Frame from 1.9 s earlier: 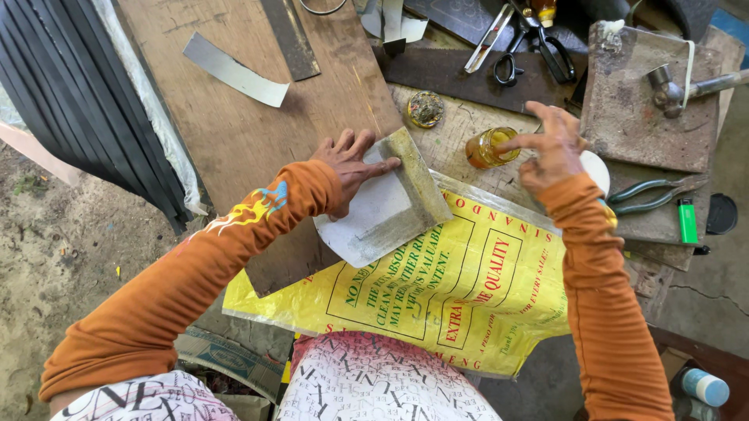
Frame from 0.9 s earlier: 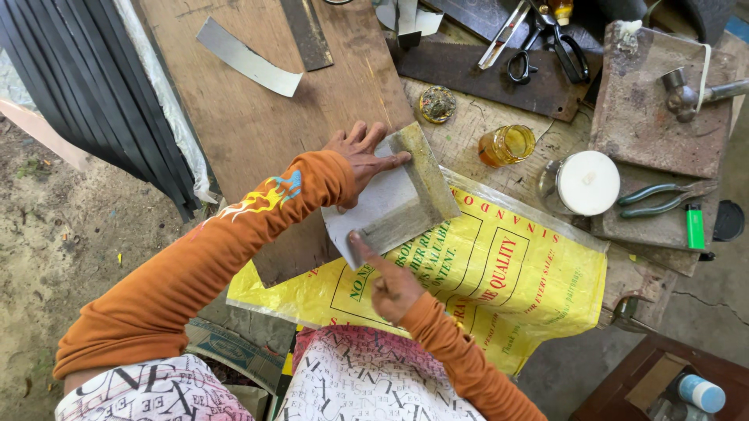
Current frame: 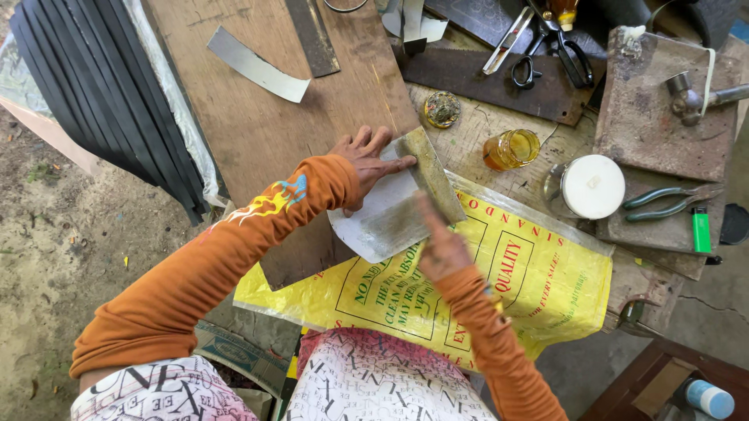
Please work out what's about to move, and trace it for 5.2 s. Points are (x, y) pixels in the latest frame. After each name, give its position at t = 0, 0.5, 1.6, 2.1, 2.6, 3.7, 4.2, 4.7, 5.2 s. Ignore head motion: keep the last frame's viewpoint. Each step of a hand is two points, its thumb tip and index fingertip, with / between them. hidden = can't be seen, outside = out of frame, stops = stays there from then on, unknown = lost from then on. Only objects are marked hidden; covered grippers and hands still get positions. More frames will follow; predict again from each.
left hand: (343, 211)/(414, 161) (344, 194)/(406, 158) (355, 188)/(412, 160) (363, 187)/(412, 159) (359, 187)/(417, 159) (361, 195)/(421, 167) (354, 198)/(419, 165) (355, 201)/(421, 163) (343, 207)/(416, 162)
right hand: (423, 246)/(409, 188) (408, 275)/(386, 216) (404, 293)/(374, 239) (451, 284)/(442, 223) (459, 253)/(431, 234) (487, 225)/(473, 200) (411, 274)/(391, 225) (415, 252)/(395, 197) (404, 271)/(380, 211)

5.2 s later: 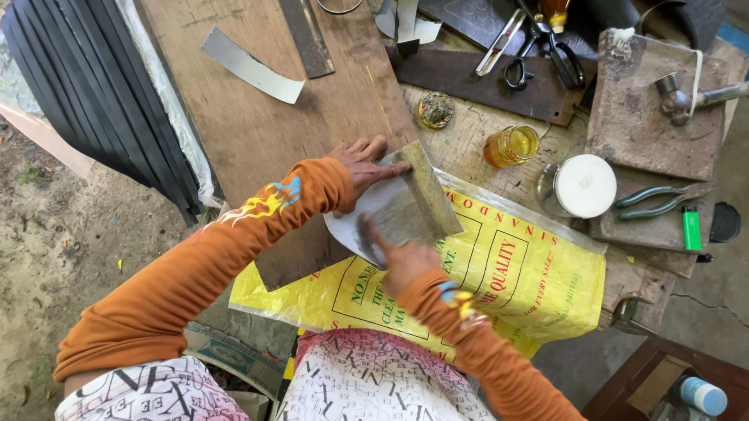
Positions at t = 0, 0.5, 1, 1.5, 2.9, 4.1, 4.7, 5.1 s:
large gray leather piece with black backing: (393, 206) (393, 204) (392, 205) (395, 227) (391, 176) (381, 179) (394, 183) (394, 187)
left hand: (337, 210)/(410, 165) (337, 208)/(408, 164) (335, 211)/(407, 167) (416, 169)/(438, 147) (370, 172)/(353, 111) (323, 203)/(396, 139) (349, 186)/(411, 143) (354, 189)/(415, 150)
right hand: (399, 274)/(374, 214) (400, 269)/(373, 209) (416, 254)/(398, 194) (393, 293)/(358, 237) (414, 194)/(468, 140) (529, 157)/(534, 118) (536, 184)/(517, 153) (562, 173)/(544, 169)

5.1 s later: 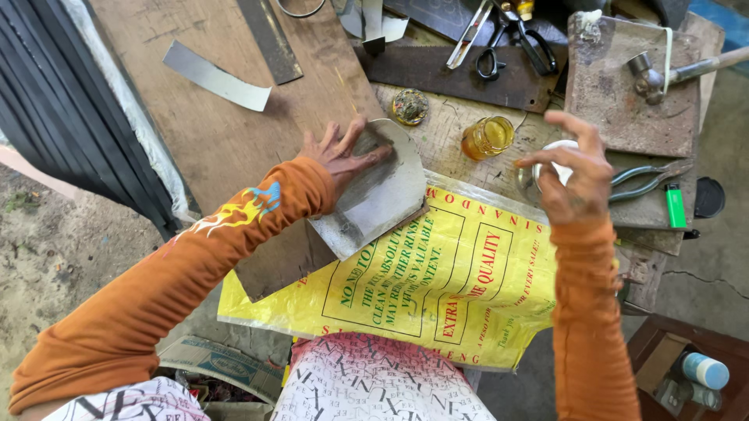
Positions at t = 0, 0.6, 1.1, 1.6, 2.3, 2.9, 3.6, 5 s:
right hand: (535, 163)/(516, 161) (427, 270)/(416, 207) (420, 261)/(404, 210) (397, 284)/(372, 227) (397, 275)/(357, 228) (414, 283)/(384, 230) (512, 171)/(489, 144) (393, 256)/(367, 216)

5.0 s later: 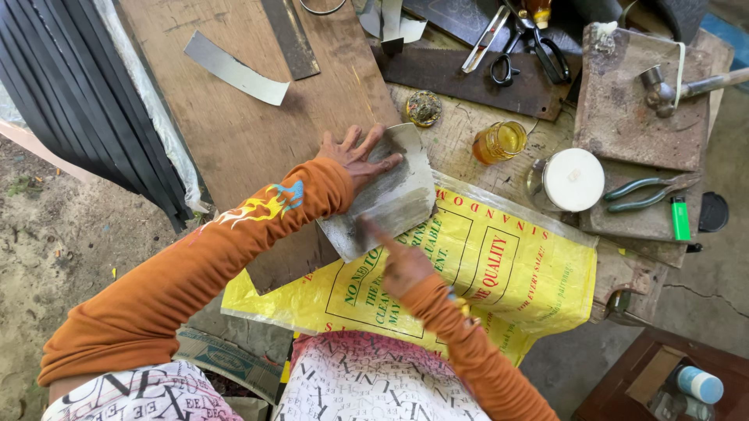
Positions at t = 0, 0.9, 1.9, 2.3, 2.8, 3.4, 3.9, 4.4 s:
right hand: (403, 257)/(379, 216) (431, 260)/(409, 204) (542, 162)/(516, 152) (530, 181)/(506, 148) (551, 168)/(521, 161) (419, 244)/(407, 184) (414, 242)/(397, 182) (413, 237)/(392, 182)

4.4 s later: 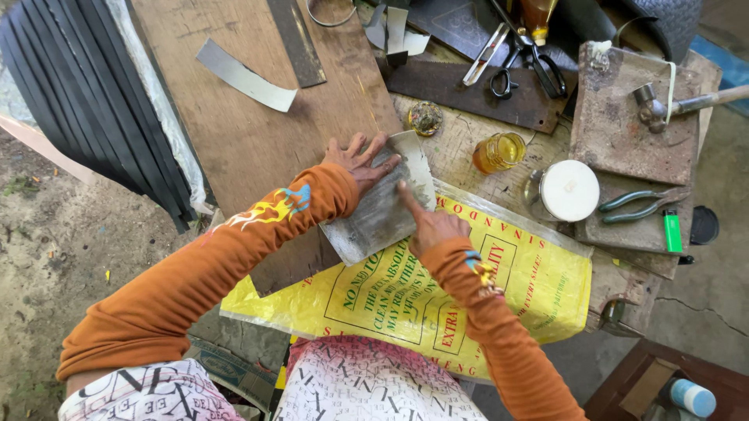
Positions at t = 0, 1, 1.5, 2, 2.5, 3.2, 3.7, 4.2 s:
left hand: (350, 204)/(399, 159) (359, 196)/(397, 159) (362, 193)/(403, 159) (369, 189)/(405, 160) (365, 195)/(405, 158) (354, 205)/(400, 162) (352, 212)/(399, 162) (354, 204)/(399, 162)
right hand: (417, 239)/(398, 185) (454, 241)/(426, 196) (523, 184)/(506, 152) (510, 181)/(479, 187) (477, 220)/(434, 222) (420, 245)/(390, 187) (402, 271)/(369, 217) (432, 247)/(403, 194)

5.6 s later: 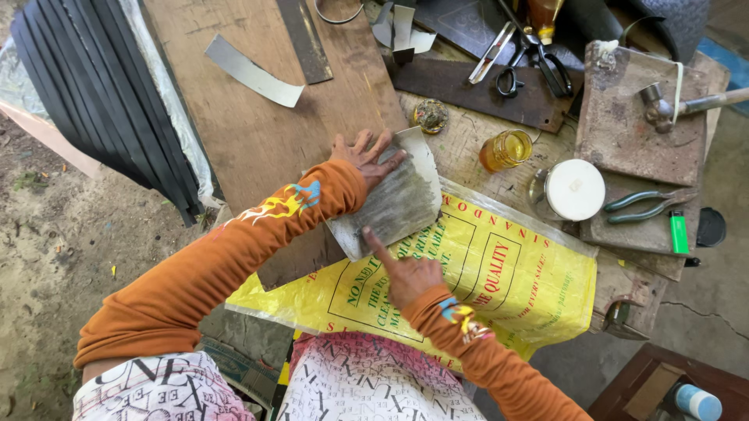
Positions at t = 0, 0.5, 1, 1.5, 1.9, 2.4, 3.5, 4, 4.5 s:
large gray leather piece with black backing: (387, 195) (386, 177) (403, 198) (441, 167) (415, 177) (337, 62) outside stops
wide gray leather strip: (418, 40) (418, 40) (418, 40) (418, 40) (418, 40) (418, 40) (399, 23) (386, 12) (415, 173)
narrow curled gray leather strip: (403, 32) (403, 32) (403, 32) (403, 32) (403, 32) (403, 32) (425, 27) (459, 85) (459, 85)
left hand: (358, 193)/(400, 153) (357, 225)/(338, 129) (357, 155)/(383, 133) (432, 204)/(447, 129) (393, 150)/(413, 94) outside (387, 29)/(383, 12) outside (368, 144)/(386, 135)
right hand: (402, 277)/(374, 225) (402, 276)/(380, 223) (416, 267)/(389, 224) (460, 241)/(439, 201) (451, 223)/(453, 192) (455, 206)/(478, 170) (432, 77)/(459, 14) (485, 122)/(523, 70) (423, 195)/(448, 120)

